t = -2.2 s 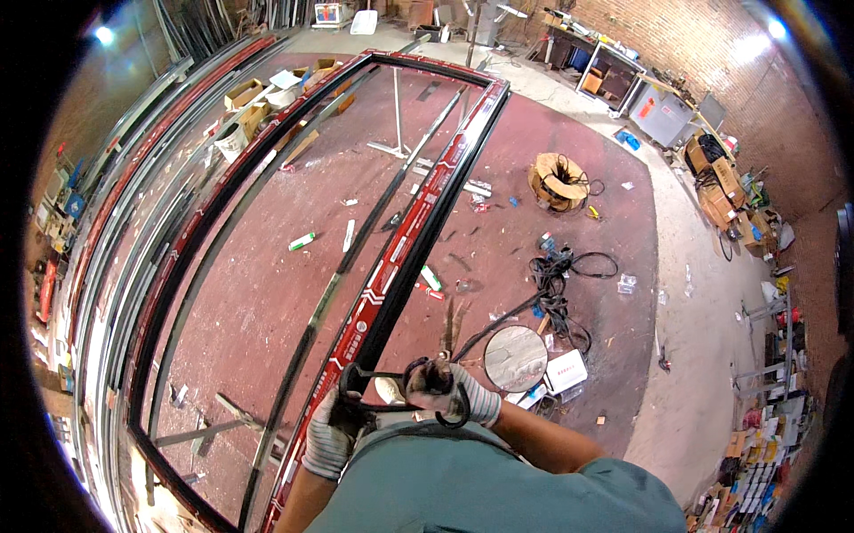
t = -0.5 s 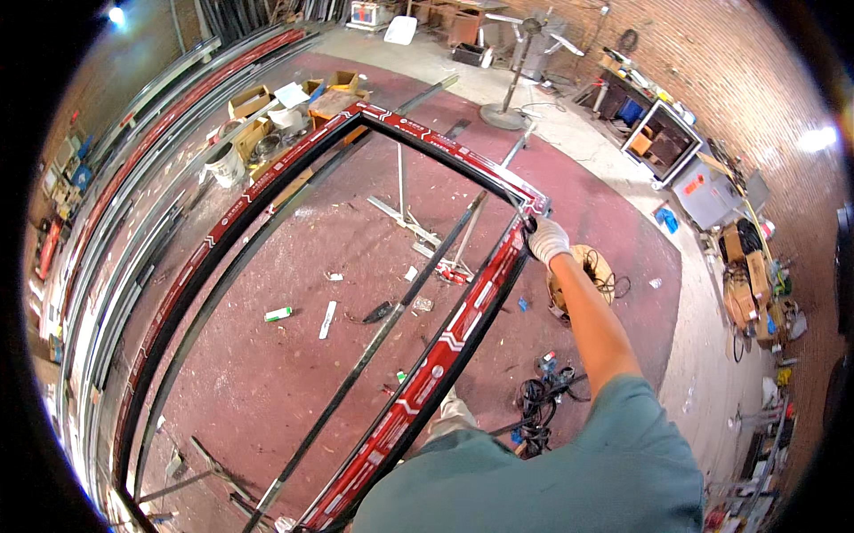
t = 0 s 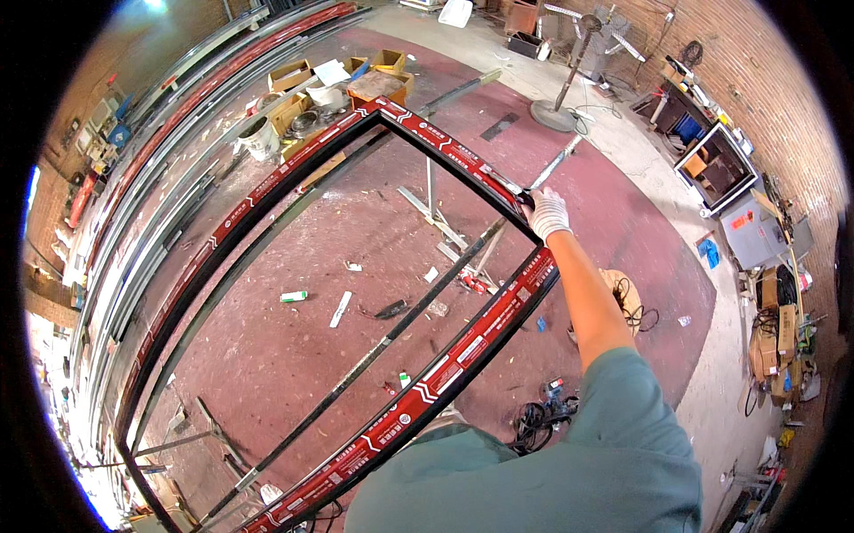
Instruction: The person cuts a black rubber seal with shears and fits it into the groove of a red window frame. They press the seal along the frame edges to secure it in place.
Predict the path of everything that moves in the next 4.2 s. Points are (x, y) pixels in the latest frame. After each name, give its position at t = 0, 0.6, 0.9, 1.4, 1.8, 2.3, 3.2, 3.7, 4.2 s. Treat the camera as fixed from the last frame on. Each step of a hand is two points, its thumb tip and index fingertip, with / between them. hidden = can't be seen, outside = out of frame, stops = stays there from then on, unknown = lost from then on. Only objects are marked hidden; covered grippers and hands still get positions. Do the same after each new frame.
black rubber seal strip: (320, 514) (339, 523) (327, 520) outside outside outside outside (368, 498) (459, 413)
left hand: (290, 490)/(296, 485) (302, 532)/(311, 529) (305, 532)/(314, 526) outside outside outside outside outside (281, 531)/(287, 519)
right hand: (526, 207)/(533, 195) (433, 314)/(426, 303) (334, 512)/(321, 504) outside (313, 527)/(317, 521) (447, 433)/(441, 406) outside/(320, 520) (484, 415)/(474, 405) (610, 266)/(600, 258)

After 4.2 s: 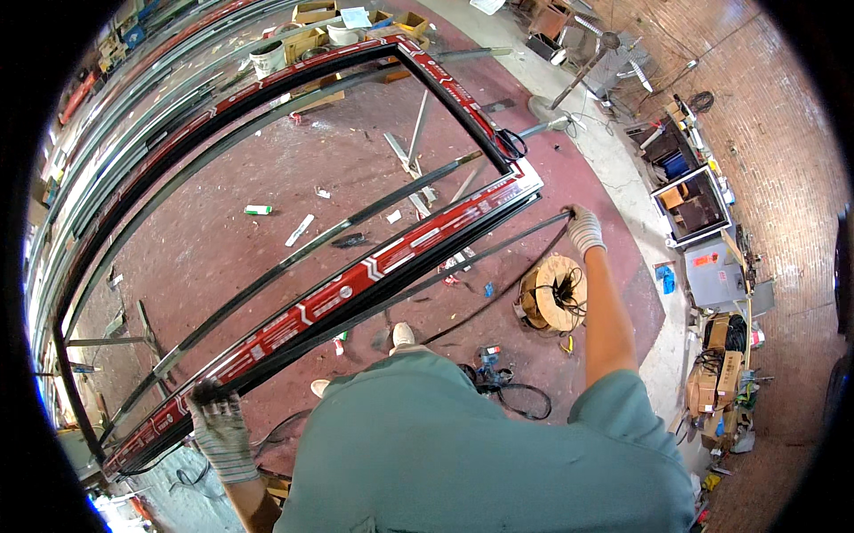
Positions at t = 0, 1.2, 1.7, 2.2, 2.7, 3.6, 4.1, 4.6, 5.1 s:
black rubber seal strip: (407, 288) (432, 264) (433, 223) (422, 217) (313, 300) (265, 333) (224, 361) (181, 389) (152, 409)
left hand: (185, 400)/(196, 385) (260, 325)/(273, 319) (266, 318)/(280, 314) (289, 314)/(298, 313) (306, 320)/(315, 318) (290, 351)/(289, 351) (307, 387)/(302, 378) (329, 496)/(336, 497) (365, 460)/(374, 457)
right hand: (572, 216)/(564, 208) (547, 187)/(541, 198) (568, 164)/(568, 157) (538, 170)/(541, 162) (548, 169)/(542, 160) (519, 174)/(524, 160) (370, 276)/(356, 254) (245, 354)/(227, 340) (213, 375)/(193, 366)

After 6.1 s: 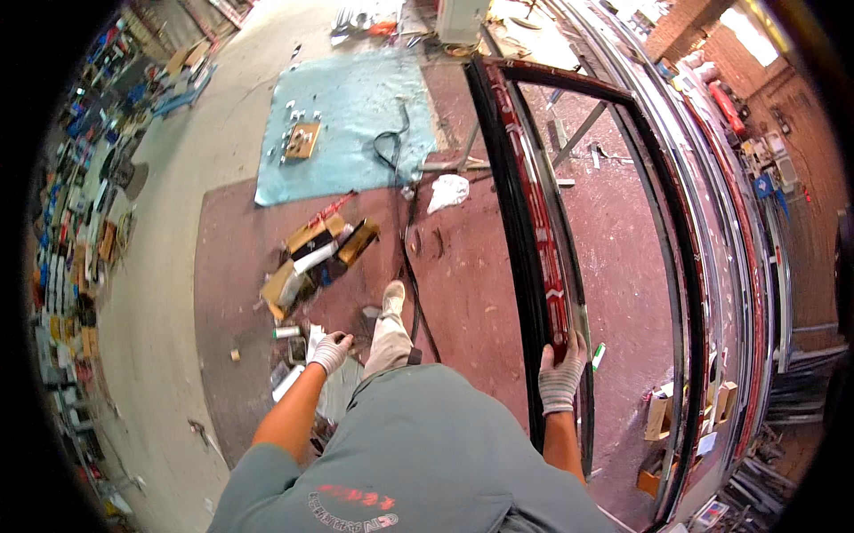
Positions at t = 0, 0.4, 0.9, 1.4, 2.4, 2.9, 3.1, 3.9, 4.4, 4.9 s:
black rubber seal strip: (554, 233) (545, 179) (523, 138) (522, 128) (522, 120) (533, 150) (533, 153) (533, 153) (535, 160) (537, 165)
left hand: (352, 336)/(348, 338) (427, 190)/(423, 193) (420, 143)/(419, 142) (387, 142)/(385, 145) (364, 126)/(360, 131) (362, 117)/(359, 122) (367, 112)/(364, 118) (358, 113)/(355, 119) (358, 109)/(355, 114) (364, 111)/(361, 116)
right hand: (549, 349)/(574, 330) (544, 287)/(567, 275) (517, 179)/(536, 168) (490, 99)/(510, 92) (489, 97)/(516, 96) (494, 126)/(526, 127) (494, 127)/(523, 129) (495, 126)/(524, 126) (495, 133)/(527, 134) (497, 138)/(530, 140)

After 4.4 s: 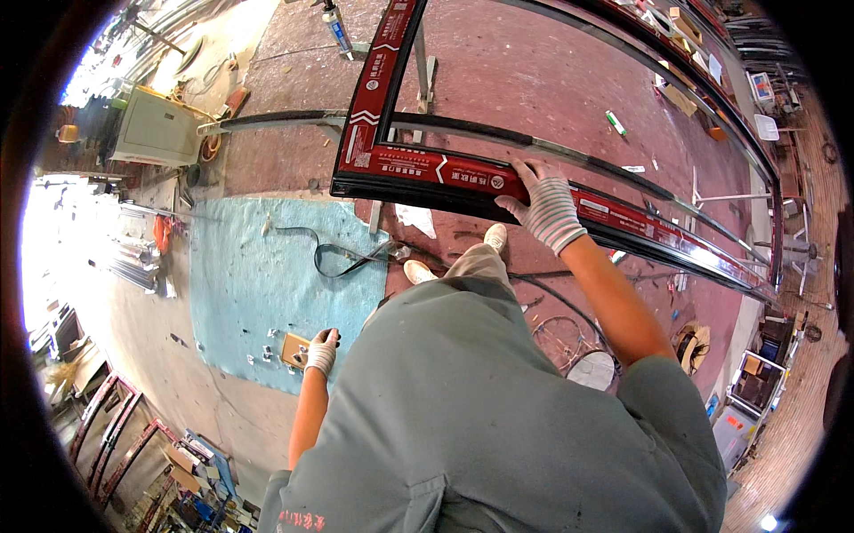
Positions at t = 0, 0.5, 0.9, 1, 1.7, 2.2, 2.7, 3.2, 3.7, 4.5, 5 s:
black rubber seal strip: (582, 188) (589, 191) (595, 191) (598, 190) (609, 198) (614, 197) (561, 179) (608, 198) (618, 201) (631, 206) (626, 203)
left hand: (335, 328)/(337, 330) (338, 320)/(340, 321) (343, 327)/(344, 326) (343, 327)/(343, 326) (343, 328)/(344, 327) (342, 328)/(343, 327) (442, 228)/(440, 195) (549, 221)/(551, 168) (551, 220)/(552, 167) (591, 228)/(591, 179) (596, 223)/(595, 181)
right hand: (503, 203)/(519, 159) (512, 205)/(530, 161) (518, 205)/(533, 165) (522, 206)/(536, 166) (537, 210)/(552, 170) (543, 213)/(555, 173) (558, 219)/(574, 181) (617, 257)/(625, 240) (604, 238)/(607, 225) (632, 240)/(636, 237) (624, 234)/(641, 208)

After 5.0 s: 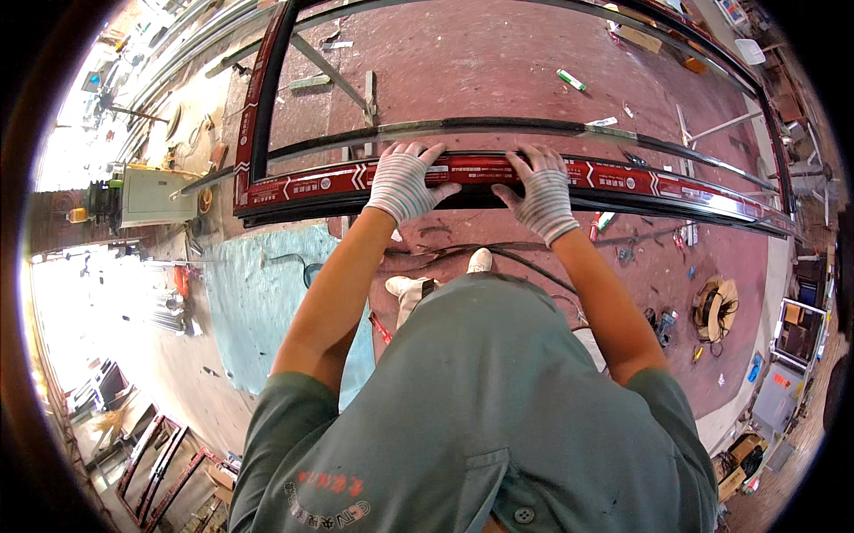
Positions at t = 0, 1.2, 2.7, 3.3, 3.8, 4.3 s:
black rubber seal strip: (487, 152) (483, 152) (519, 153) stops
left hand: (453, 186)/(439, 143) (461, 188)/(445, 143) (448, 195)/(429, 144) (439, 192)/(413, 148) (421, 193)/(392, 147) (463, 189)/(439, 145)
right hand: (497, 188)/(512, 152) (500, 178)/(501, 145) (595, 142)/(601, 145) stops

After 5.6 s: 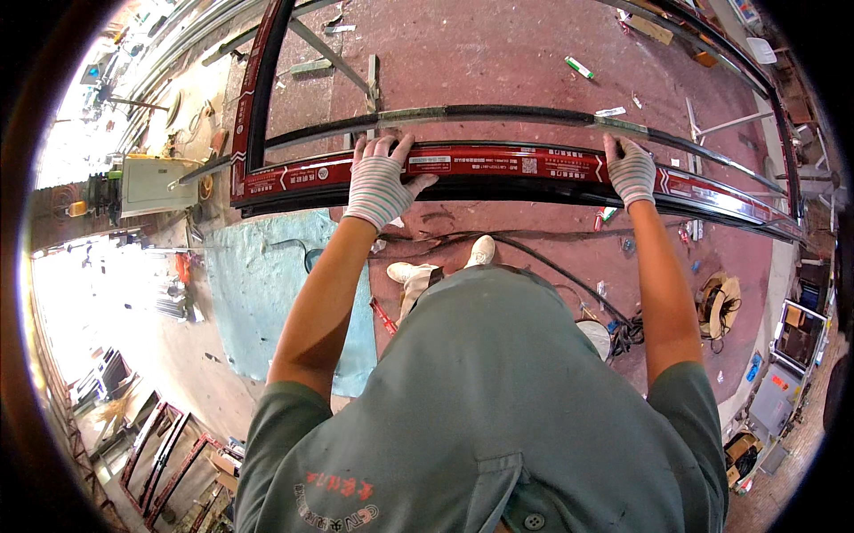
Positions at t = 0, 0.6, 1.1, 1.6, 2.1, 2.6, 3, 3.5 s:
black rubber seal strip: (518, 144) (509, 145) (503, 142) (503, 143) (496, 143) (507, 142) stops
left hand: (428, 180)/(408, 135) (390, 183)/(378, 139) (352, 181)/(344, 139) (401, 181)/(389, 140) (353, 184)/(340, 142) (421, 182)/(406, 139) (411, 182)/(392, 136) (431, 182)/(411, 133)

